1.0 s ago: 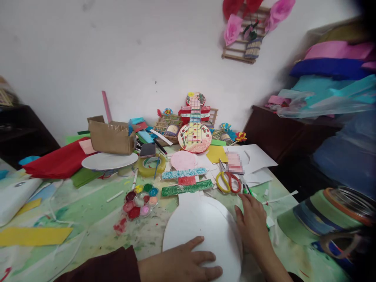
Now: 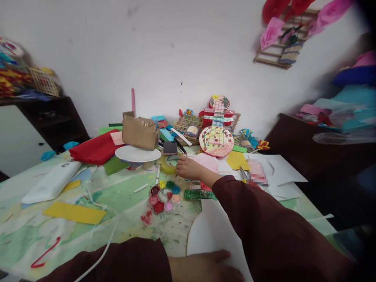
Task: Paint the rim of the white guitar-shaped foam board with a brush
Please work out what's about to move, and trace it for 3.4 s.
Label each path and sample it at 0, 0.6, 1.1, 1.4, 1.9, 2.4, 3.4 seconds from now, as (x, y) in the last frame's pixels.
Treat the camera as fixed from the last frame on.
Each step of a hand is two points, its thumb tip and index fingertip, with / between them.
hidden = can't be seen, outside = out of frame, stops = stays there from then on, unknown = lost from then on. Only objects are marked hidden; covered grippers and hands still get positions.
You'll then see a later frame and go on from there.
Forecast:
blue paintbrush: (175, 161) (250, 176) (221, 184) (182, 183) (175, 181) (181, 180) (248, 187)
right hand: (177, 170)/(179, 174) (252, 176)/(252, 175) (224, 183)/(224, 185) (185, 182)/(183, 184) (174, 181)/(173, 182) (181, 181)/(179, 183) (253, 184)/(254, 186)

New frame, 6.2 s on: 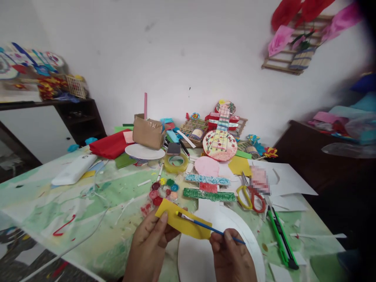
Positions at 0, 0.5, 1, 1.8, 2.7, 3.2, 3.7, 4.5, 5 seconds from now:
blue paintbrush: (210, 228) (216, 237) (223, 259) (234, 240) (230, 246) (228, 258) (260, 236) (183, 182) (177, 177)
yellow paper strip: (184, 220) (200, 228) (194, 241) (211, 233) (212, 235) (204, 259) (120, 150) (130, 173) (130, 173)
left hand: (170, 211)/(173, 204) (174, 217)/(178, 213) (170, 224)/(162, 218) (194, 212)/(190, 203) (198, 217)/(191, 205) (189, 214)/(177, 198) (117, 150)/(122, 149) unknown
right hand: (226, 231)/(224, 232) (231, 238)/(230, 239) (247, 258)/(246, 265) (251, 248)/(250, 250) (240, 254)/(240, 255) (256, 273)/(252, 276) (272, 247)/(273, 249) (182, 181)/(180, 182) (175, 179)/(174, 180)

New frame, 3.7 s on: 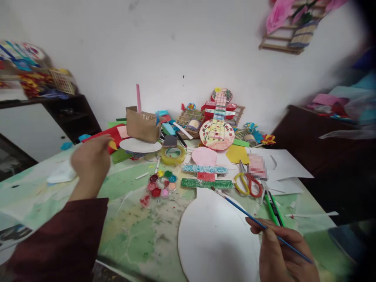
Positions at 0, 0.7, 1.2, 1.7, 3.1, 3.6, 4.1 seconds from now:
blue paintbrush: (254, 219) (179, 173) (173, 169) (179, 168) (228, 183) (226, 188) (218, 189)
yellow paper strip: (112, 145) (125, 167) (125, 167) (125, 167) (125, 167) (125, 166) (163, 160)
right hand: (265, 228)/(267, 230) (178, 172)/(177, 173) (172, 170)/(170, 172) (182, 168)/(182, 170) (229, 181)/(231, 186) (229, 186)/(230, 188) (227, 188)/(227, 192)

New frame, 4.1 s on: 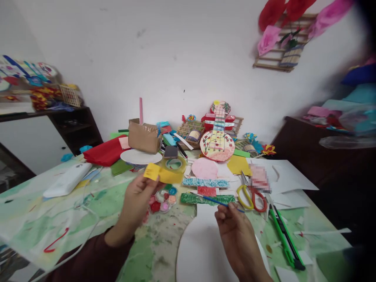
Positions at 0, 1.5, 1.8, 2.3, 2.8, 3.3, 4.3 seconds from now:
blue paintbrush: (220, 204) (228, 215) (251, 200) (227, 208) (224, 212) (223, 211) (226, 217)
yellow paper strip: (164, 173) (196, 197) (173, 174) (194, 194) (197, 202) (198, 195) (205, 205)
left hand: (158, 176)/(159, 174) (188, 198)/(186, 199) (171, 179)/(169, 182) (188, 191)/(187, 191) (183, 197)/(187, 191) (184, 195)/(188, 188) (192, 203)/(191, 198)
right hand: (230, 202)/(230, 207) (225, 209)/(225, 212) (258, 206)/(263, 211) (242, 211)/(243, 213) (235, 212)/(235, 216) (232, 211)/(232, 214) (235, 215)/(235, 220)

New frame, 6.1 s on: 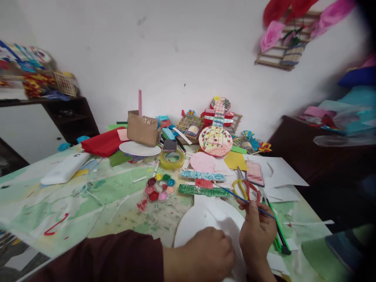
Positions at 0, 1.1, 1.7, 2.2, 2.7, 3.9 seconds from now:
blue paintbrush: (247, 202) (185, 190) (176, 179) (216, 182) (226, 196) (228, 198)
right hand: (252, 200)/(252, 205) (187, 191)/(186, 192) (175, 180)/(173, 182) (214, 181)/(214, 183) (226, 194)/(223, 198) (226, 195)/(224, 199)

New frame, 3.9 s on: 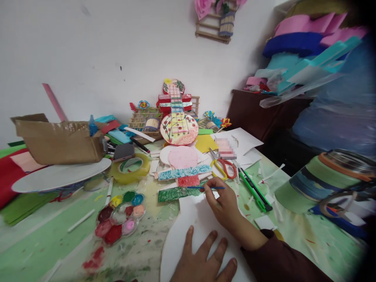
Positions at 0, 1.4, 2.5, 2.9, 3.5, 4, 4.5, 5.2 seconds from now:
blue paintbrush: (210, 188) (213, 187) (207, 190) (209, 190) (209, 191) (208, 189) (211, 189) (158, 195)
right hand: (207, 186)/(206, 192) (210, 186)/(209, 191) (203, 188)/(201, 194) (203, 188)/(202, 194) (205, 189)/(204, 194) (208, 188)/(208, 193) (211, 186)/(211, 192) (165, 194)/(162, 198)

